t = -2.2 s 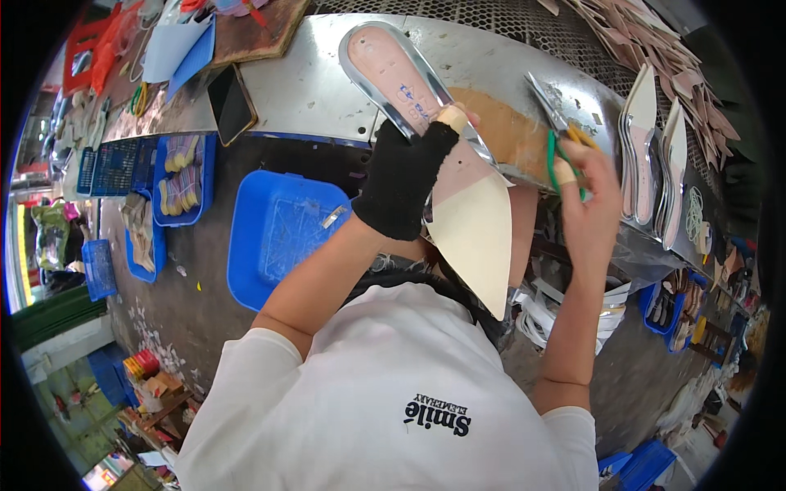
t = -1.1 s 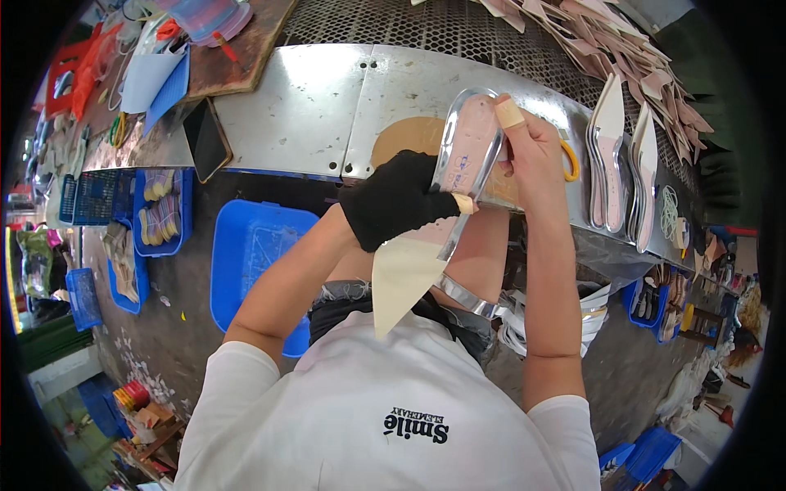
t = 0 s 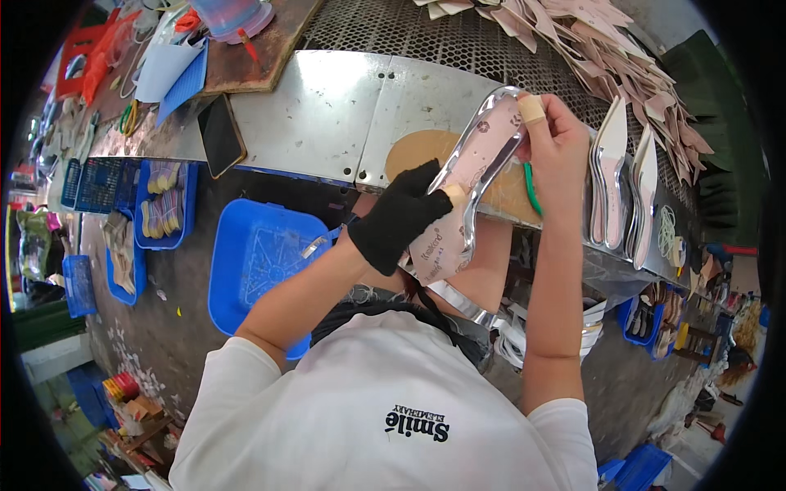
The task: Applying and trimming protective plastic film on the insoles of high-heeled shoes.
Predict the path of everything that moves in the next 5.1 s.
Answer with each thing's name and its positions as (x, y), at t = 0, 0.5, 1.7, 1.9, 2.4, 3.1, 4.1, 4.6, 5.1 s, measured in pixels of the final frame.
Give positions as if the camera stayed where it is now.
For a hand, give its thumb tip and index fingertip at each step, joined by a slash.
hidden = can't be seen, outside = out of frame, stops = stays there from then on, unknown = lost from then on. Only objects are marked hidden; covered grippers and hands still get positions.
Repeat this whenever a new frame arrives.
pink insole with silver edging: (464, 184) (455, 190) (450, 185) (455, 182) (459, 147) (461, 165) (613, 162) stops
bunch of pink insoles: hidden hidden hidden hidden hidden hidden outside outside (354, 17)
left hand: (452, 187)/(464, 175) (451, 192)/(458, 170) (426, 224)/(433, 202) (429, 217)/(440, 198) (452, 155)/(456, 153) (450, 181)/(461, 175) (351, 58)/(350, 61) (373, 66)/(366, 65) (292, 51)/(282, 42)
right hand: (518, 111)/(513, 105) (524, 105)/(518, 87) (527, 111)/(517, 114) (539, 108)/(527, 108) (513, 144)/(498, 149) (519, 162)/(514, 163) (540, 94)/(538, 87) outside (486, 49)/(481, 41)

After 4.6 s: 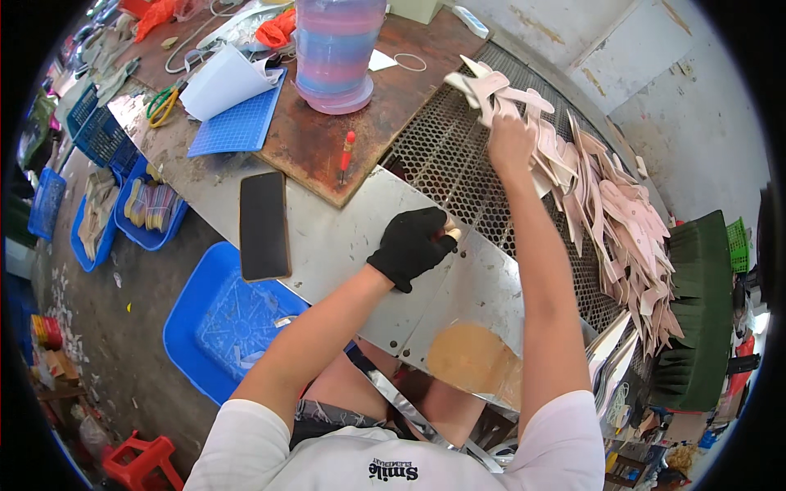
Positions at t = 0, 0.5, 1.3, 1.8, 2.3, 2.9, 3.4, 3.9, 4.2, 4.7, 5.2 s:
long silver film strip: (388, 390) (388, 390) (388, 390) (388, 390) (388, 390) (388, 390) (388, 390) (388, 390) (397, 390) (443, 380) (391, 360)
bunch of pink insoles: (497, 98) (489, 223) (534, 277) (482, 217) (479, 216) (490, 195) (499, 226) (515, 299) stops
pink insole with cream toe: hidden hidden hidden (506, 178) (504, 168) (501, 127) (445, 142) (457, 351) (460, 371) (480, 384) (480, 384)
left hand: (452, 236)/(444, 228) (382, 175)/(374, 154) (447, 238)/(444, 227) (423, 294)/(409, 266) (482, 195)/(474, 163) (507, 114)/(501, 92) outside (371, 373)/(361, 362) (360, 350)/(364, 345) (379, 407)/(384, 393) (227, 339)/(245, 337)
right hand: (496, 128)/(497, 126) (564, 295)/(567, 291) (556, 329)/(552, 308) (561, 226)/(558, 204) (506, 203)/(520, 189) (513, 199)/(534, 187) (545, 207)/(553, 191) (498, 359)/(507, 342) (494, 385)/(507, 368) (514, 426)/(509, 405) (573, 448)/(571, 451)

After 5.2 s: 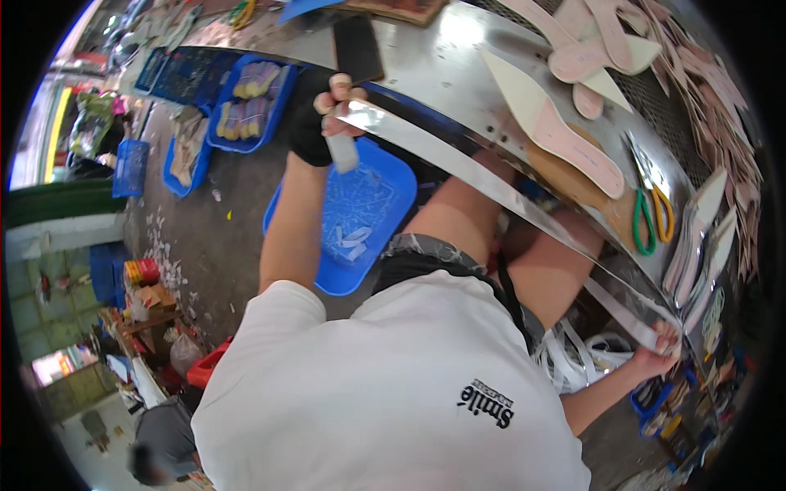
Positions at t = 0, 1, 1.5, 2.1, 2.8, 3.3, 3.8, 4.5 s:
long silver film strip: (491, 184) (516, 185) (540, 182) (537, 251) (571, 253) (570, 284) (561, 240) (611, 243)
left hand: (315, 97)/(333, 97) (513, 158)/(520, 128) (545, 179)/(543, 175) (478, 228)/(485, 220) (531, 205)/(552, 189) (468, 211)/(503, 170) (492, 214)/(513, 190) (536, 260)/(550, 248)
right hand: (673, 341)/(670, 346) (534, 206)/(534, 196) (550, 243)/(552, 223) (622, 274)/(622, 271) (615, 321)/(617, 285) (663, 328)/(662, 321) (631, 298)/(637, 275) (700, 293)/(703, 276)

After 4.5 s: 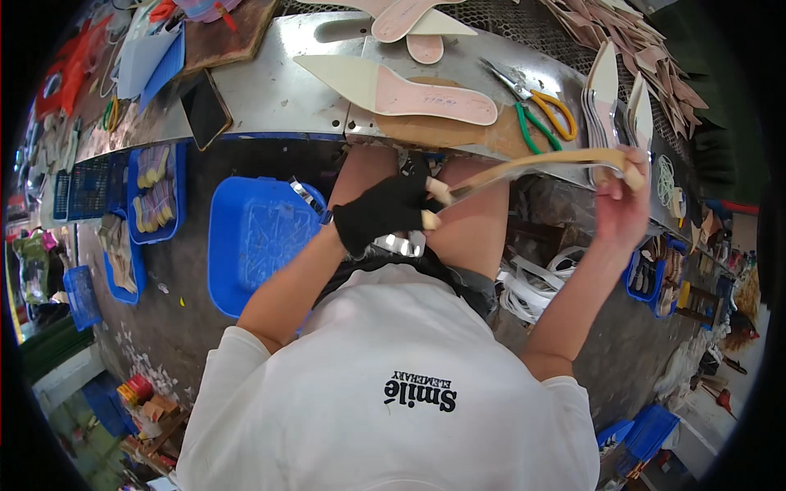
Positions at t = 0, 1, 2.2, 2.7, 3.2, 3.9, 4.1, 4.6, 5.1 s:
green and yellow scissors: (532, 106) (536, 106) (526, 241) (520, 207) (518, 204) (578, 188) (632, 211) (671, 365) (469, 274)
long silver film strip: (516, 167) (461, 218) (447, 238) (461, 157) (480, 183) (401, 154) (408, 151) (404, 290) (445, 240)
left hand: (433, 219)/(445, 201) (446, 218)/(447, 216) (475, 206)/(485, 213) (448, 164)/(448, 152) (475, 180)/(476, 173) (327, 83)/(354, 81) (126, 135)/(131, 153) (148, 219)/(153, 214) (387, 285)/(402, 258)
right hand: (631, 171)/(627, 152) (551, 128)/(562, 110) (504, 236)/(520, 227) (511, 238)/(542, 212) (506, 230)/(535, 205) (569, 213)/(595, 187) (619, 217)/(633, 206) (676, 354)/(673, 346) (472, 290)/(480, 277)

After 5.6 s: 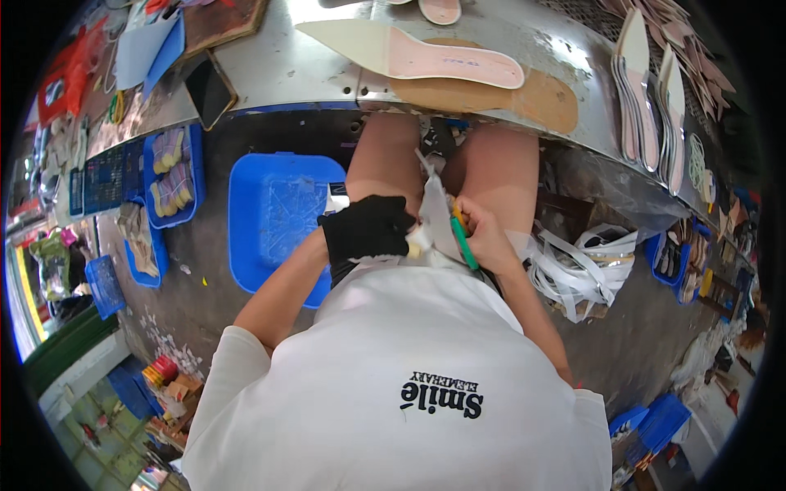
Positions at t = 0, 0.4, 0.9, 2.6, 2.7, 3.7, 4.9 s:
green and yellow scissors: (454, 221) (611, 223) (619, 202) (583, 73) stops
long silver film strip: (430, 221) (402, 174) hidden (468, 83) (496, 32) (336, 81) (277, 31)
left hand: (406, 255)/(401, 233) (243, 190)/(249, 188) (397, 171)/(411, 110) (68, 74)/(87, 39) unknown
right hand: (437, 240)/(449, 225) (592, 225)/(602, 212) (609, 224)/(634, 204) (485, 183)/(493, 99) (405, 178)/(389, 115) (542, 234)/(543, 211) (446, 158)/(444, 157)

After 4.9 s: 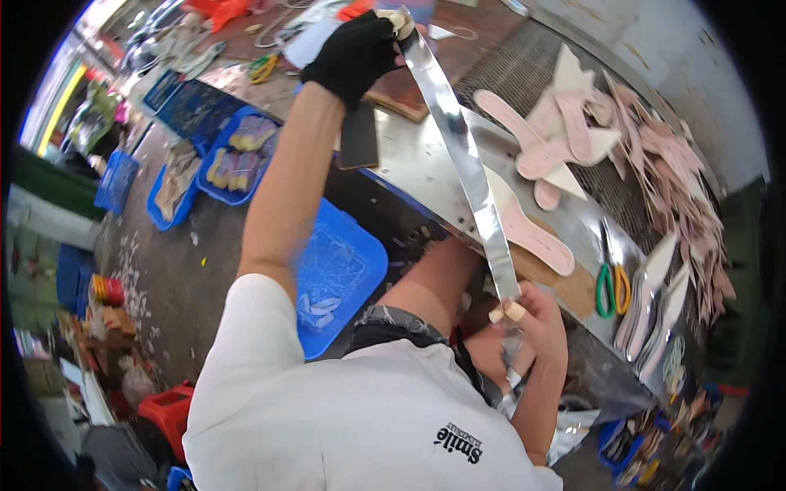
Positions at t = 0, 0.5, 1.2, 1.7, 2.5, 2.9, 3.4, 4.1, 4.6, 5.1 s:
long silver film strip: (469, 167) (365, 174) (476, 260) (512, 299) (505, 287) (510, 283) (520, 284) (521, 286) (524, 288) (537, 293)
pink insole with cream toe: (521, 226) (521, 226) (521, 226) (514, 226) (533, 232) (531, 231) (538, 237) (538, 246) (541, 251) (550, 256)
left hand: (376, 21)/(392, 25) (255, 6)/(262, 5) (449, 58)/(472, 68) (498, 191)/(505, 175) (522, 213)/(531, 196) (523, 214)/(534, 191) (529, 214)/(545, 205) (533, 228)/(552, 225) (534, 232)/(552, 230) (540, 246)/(558, 241)
right hand: (505, 305)/(503, 303) (450, 300)/(453, 296) (515, 276)/(541, 244) (584, 273)/(581, 268) (551, 221)/(552, 217) (549, 224)/(556, 216) (554, 225)/(553, 219) (554, 248)/(560, 245) (562, 257)/(569, 249) (570, 278)/(576, 273)

